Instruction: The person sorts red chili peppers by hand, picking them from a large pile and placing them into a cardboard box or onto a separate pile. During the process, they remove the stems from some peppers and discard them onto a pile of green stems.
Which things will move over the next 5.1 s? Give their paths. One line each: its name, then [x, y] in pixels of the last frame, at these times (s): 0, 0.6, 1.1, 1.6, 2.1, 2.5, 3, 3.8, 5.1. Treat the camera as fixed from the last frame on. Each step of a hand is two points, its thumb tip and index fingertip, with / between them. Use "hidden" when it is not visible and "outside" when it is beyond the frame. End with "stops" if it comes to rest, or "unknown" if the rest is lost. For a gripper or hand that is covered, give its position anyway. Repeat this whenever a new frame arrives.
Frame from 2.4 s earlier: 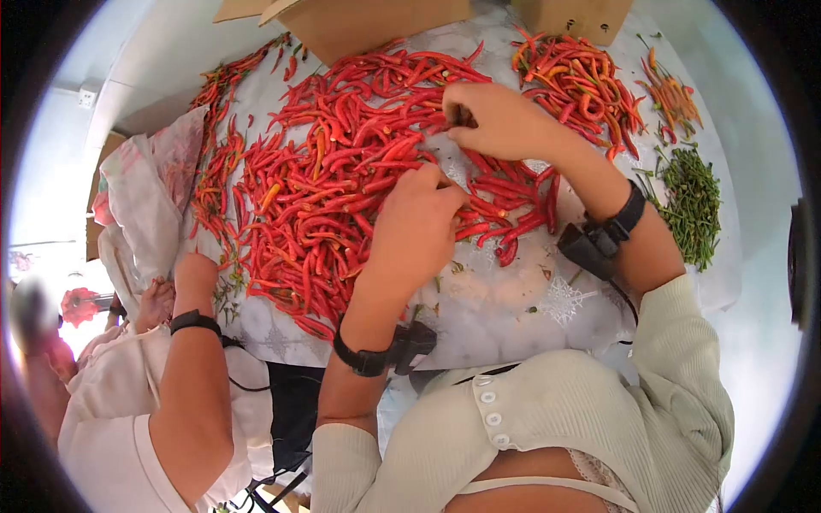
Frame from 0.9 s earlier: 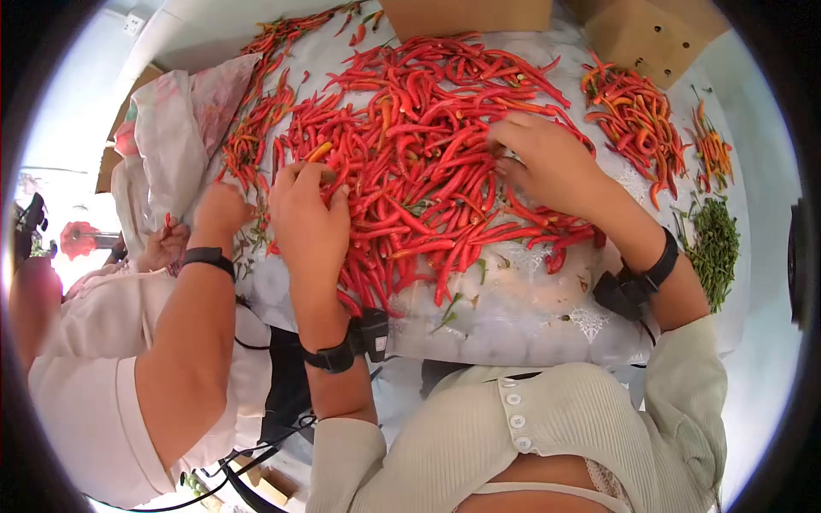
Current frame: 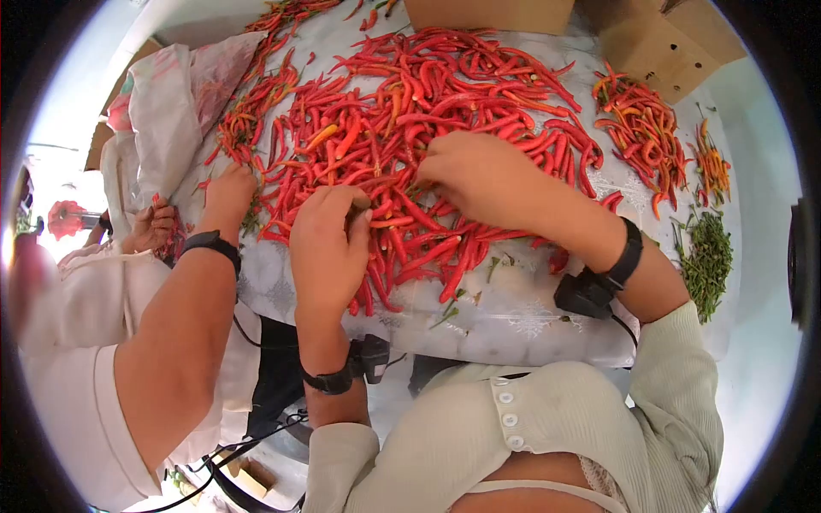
yellow-orange chili pepper: [322, 136] [322, 136] [322, 136] [322, 136] [327, 141] [332, 146] [280, 133] [304, 147] [289, 148]
handful of orange-red chili peppers: hidden hidden hidden hidden hidden [426, 104] [424, 80] [382, 52] [426, 77]
left hand: [364, 218]/[358, 203] [378, 241]/[361, 214] [388, 250]/[369, 220] [444, 239]/[445, 211] [335, 147]/[334, 133] [327, 148]/[321, 131] [296, 126]/[286, 121] [309, 142]/[300, 136] [309, 149]/[295, 150]
right hand: [448, 194]/[436, 176] [451, 188]/[444, 170] [487, 180]/[477, 176] [450, 165]/[430, 137] [421, 105]/[411, 98] [447, 111]/[439, 103] [431, 91]/[432, 73] [388, 63]/[395, 55] [438, 96]/[443, 87]

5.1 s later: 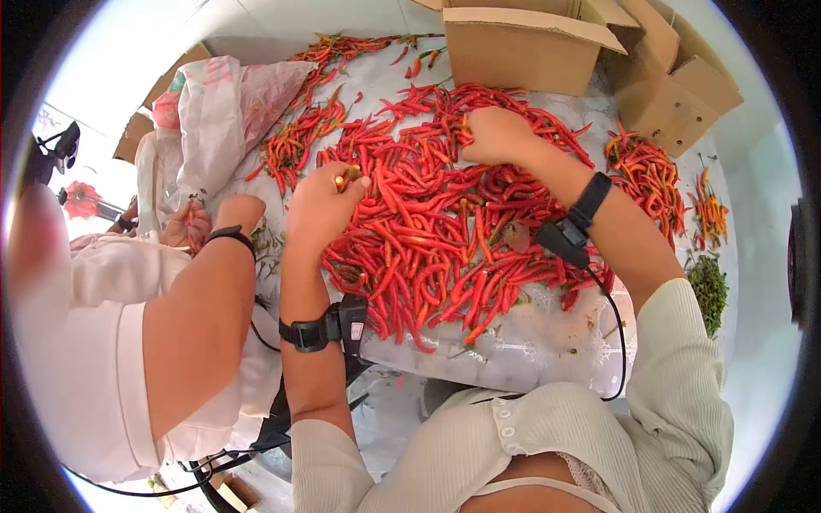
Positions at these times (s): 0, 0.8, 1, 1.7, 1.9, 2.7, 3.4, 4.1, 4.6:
yellow-orange chili pepper: [343, 180] [380, 172] [358, 172] [405, 154] [354, 132] [369, 151] [344, 159] [336, 176] hidden
handful of orange-red chili peppers: [466, 132] [453, 132] [443, 123] [480, 111] [446, 116] [436, 101] [415, 142] [405, 198] [529, 186]
left hand: [364, 184]/[349, 182] [400, 188]/[391, 172] [372, 180]/[362, 171] [426, 167]/[418, 167] [383, 134]/[379, 132] [389, 164]/[374, 163] [365, 157]/[361, 167] [350, 177]/[340, 178] [397, 174]/[377, 173]
right hand: [475, 150]/[479, 142] [467, 147]/[457, 140] [464, 138]/[454, 131] [481, 136]/[487, 127] [455, 134]/[460, 126] [429, 116]/[434, 122] [433, 154]/[434, 144] [418, 217]/[424, 205] [522, 214]/[541, 197]

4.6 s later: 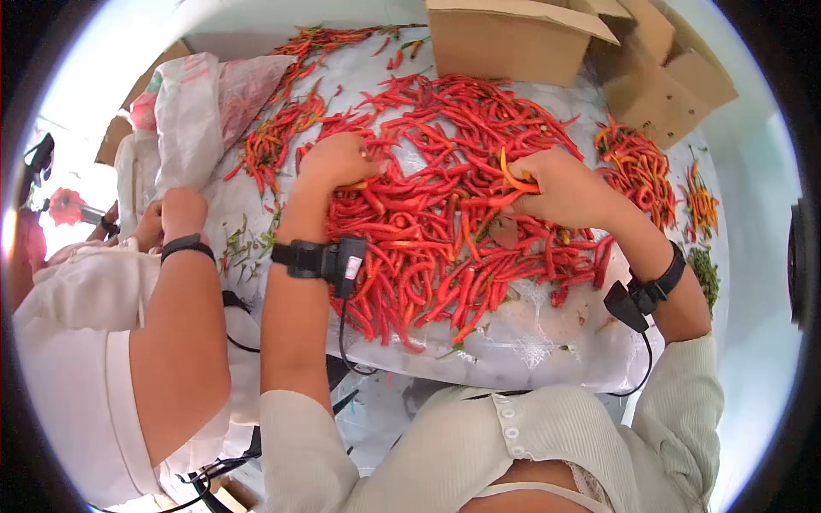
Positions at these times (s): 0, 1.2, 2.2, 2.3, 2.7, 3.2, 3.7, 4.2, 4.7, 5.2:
yellow-orange chili pepper: hidden [371, 187] [470, 203] [495, 205] [445, 200] [436, 212] [482, 200] [539, 212] [617, 225] [671, 178]
handful of orange-red chili peppers: [517, 180] [511, 160] [539, 157] [543, 166] [591, 196] [554, 164] [580, 182] [604, 219] [608, 210] [666, 175]
left hand: [378, 170]/[358, 168] [394, 186]/[379, 181] [488, 207]/[467, 194] [513, 213]/[493, 200] [458, 213]/[446, 204] [461, 222]/[469, 201] [500, 204]/[502, 189] [532, 178]/[560, 182] [587, 184]/[612, 171] [635, 264]/[635, 226]
right hand: [510, 209]/[530, 191] [497, 180]/[515, 170] [530, 186]/[542, 169] [534, 200]/[549, 180] [586, 234]/[585, 217] [544, 198]/[565, 182] [564, 160]/[567, 171] [613, 195]/[591, 180] [595, 198]/[590, 188] [659, 177]/[665, 166]

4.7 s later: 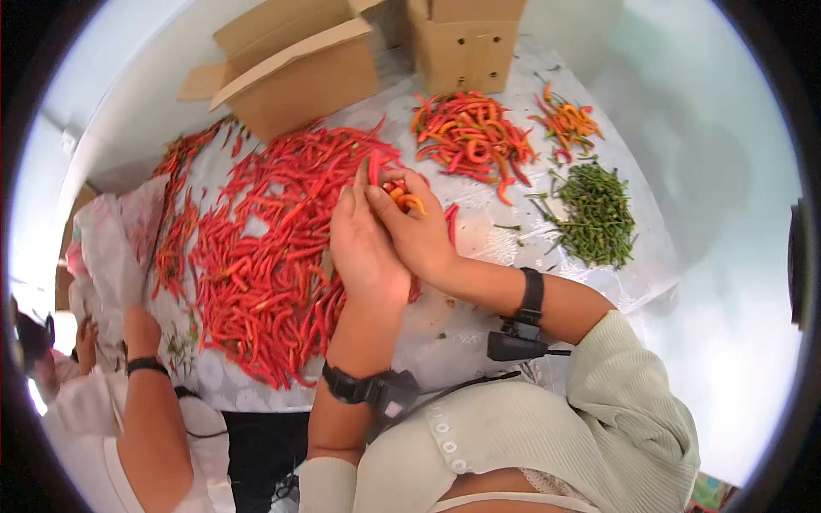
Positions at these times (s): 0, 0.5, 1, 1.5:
yellow-orange chili pepper: [409, 201] [489, 117] hidden hidden
handful of orange-red chili peppers: [398, 192] [482, 117] hidden hidden
left hand: [340, 188]/[372, 158] [468, 223]/[452, 187] [419, 246]/[418, 216] [262, 275]/[252, 261]
right hand: [369, 192]/[372, 184] [471, 124]/[479, 109] [471, 175]/[478, 114] [420, 187]/[403, 161]

